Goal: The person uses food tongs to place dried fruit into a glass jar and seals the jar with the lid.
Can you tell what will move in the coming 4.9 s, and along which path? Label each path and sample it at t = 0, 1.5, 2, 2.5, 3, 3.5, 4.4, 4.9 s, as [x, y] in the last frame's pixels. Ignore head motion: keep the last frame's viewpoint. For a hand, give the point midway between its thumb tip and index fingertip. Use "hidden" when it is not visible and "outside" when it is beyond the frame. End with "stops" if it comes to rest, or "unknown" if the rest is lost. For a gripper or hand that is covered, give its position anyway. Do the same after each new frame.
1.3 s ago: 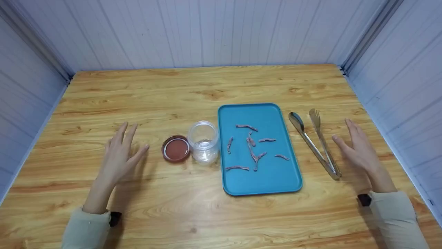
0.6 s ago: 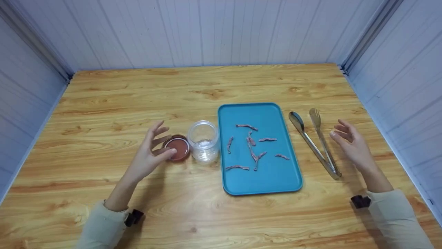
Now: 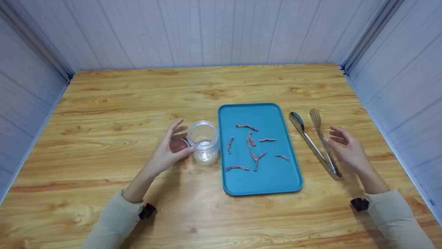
metal food tongs: [317, 143] [317, 143] [317, 143] [319, 141] [325, 138] [322, 130] [312, 136] [304, 142]
left hand: [186, 132] [196, 132] stops
right hand: [326, 131] [316, 139] [316, 140] [320, 141] [324, 140] [326, 137] [319, 141] [312, 145]

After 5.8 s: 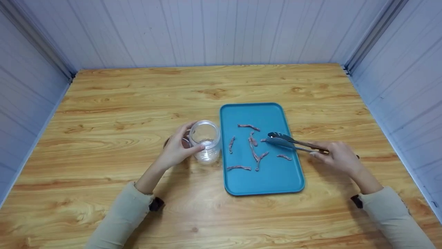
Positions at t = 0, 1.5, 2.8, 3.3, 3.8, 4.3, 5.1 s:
metal food tongs: [302, 145] [301, 137] [278, 125] [263, 124] [249, 125] [242, 127] [257, 118]
short dried fruit strip: [265, 140] [263, 128] [237, 120] [220, 121] [207, 125] [202, 127] [207, 155]
right hand: [308, 149] [309, 141] [288, 126] [271, 125] [257, 126] [250, 127] [265, 119]

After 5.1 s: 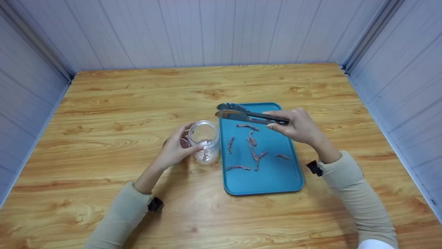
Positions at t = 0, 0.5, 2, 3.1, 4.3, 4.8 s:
metal food tongs: [256, 118] [278, 113] [285, 131] [282, 135] [284, 135] [286, 132]
right hand: [263, 119] [284, 116] [293, 135] [288, 139] [292, 139] [294, 137]

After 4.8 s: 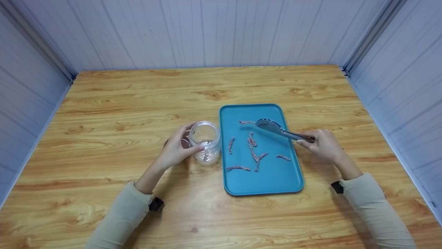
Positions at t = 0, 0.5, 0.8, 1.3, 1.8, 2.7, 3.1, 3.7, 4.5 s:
metal food tongs: [287, 133] [288, 131] [288, 129] [287, 127] [283, 125] [268, 129] [259, 129] [254, 130] [272, 125]
long wavy dried fruit strip: [250, 122] [249, 120] [247, 118] [244, 116] [237, 114] [219, 122] [211, 125] [206, 141] [206, 141]
right hand: [294, 138] [296, 136] [296, 134] [295, 131] [292, 129] [277, 130] [268, 132] [263, 132] [281, 128]

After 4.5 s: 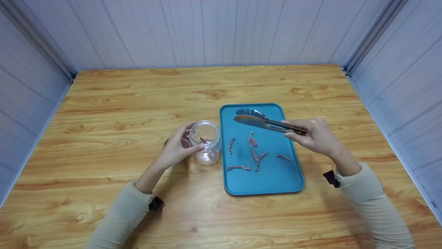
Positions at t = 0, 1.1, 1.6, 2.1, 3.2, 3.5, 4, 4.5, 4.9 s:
metal food tongs: [272, 124] [275, 138] [266, 140] [263, 141] [261, 143] [261, 144] [264, 141] [269, 134] [273, 127]
curved dried fruit strip: [231, 145] [231, 145] [231, 145] [231, 145] [230, 146] [228, 145] [229, 142] [232, 131] [234, 122]
right hand: [281, 128] [282, 141] [274, 144] [270, 145] [268, 147] [267, 147] [270, 145] [276, 137] [280, 131]

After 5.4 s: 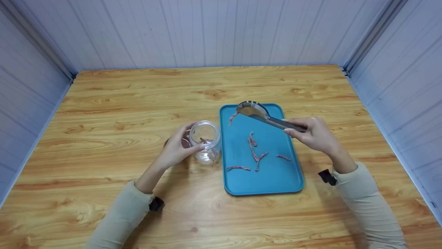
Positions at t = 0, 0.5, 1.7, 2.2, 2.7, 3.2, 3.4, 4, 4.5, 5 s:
metal food tongs: [274, 121] [267, 120] [248, 128] [261, 126] [272, 134] [276, 151] [277, 156] [279, 165] [278, 166] [275, 165]
curved dried fruit strip: [233, 116] [226, 116] [205, 124] hidden hidden hidden hidden hidden hidden hidden
right hand: [281, 126] [275, 124] [256, 131] [270, 130] [281, 138] [285, 152] [286, 157] [287, 166] stops

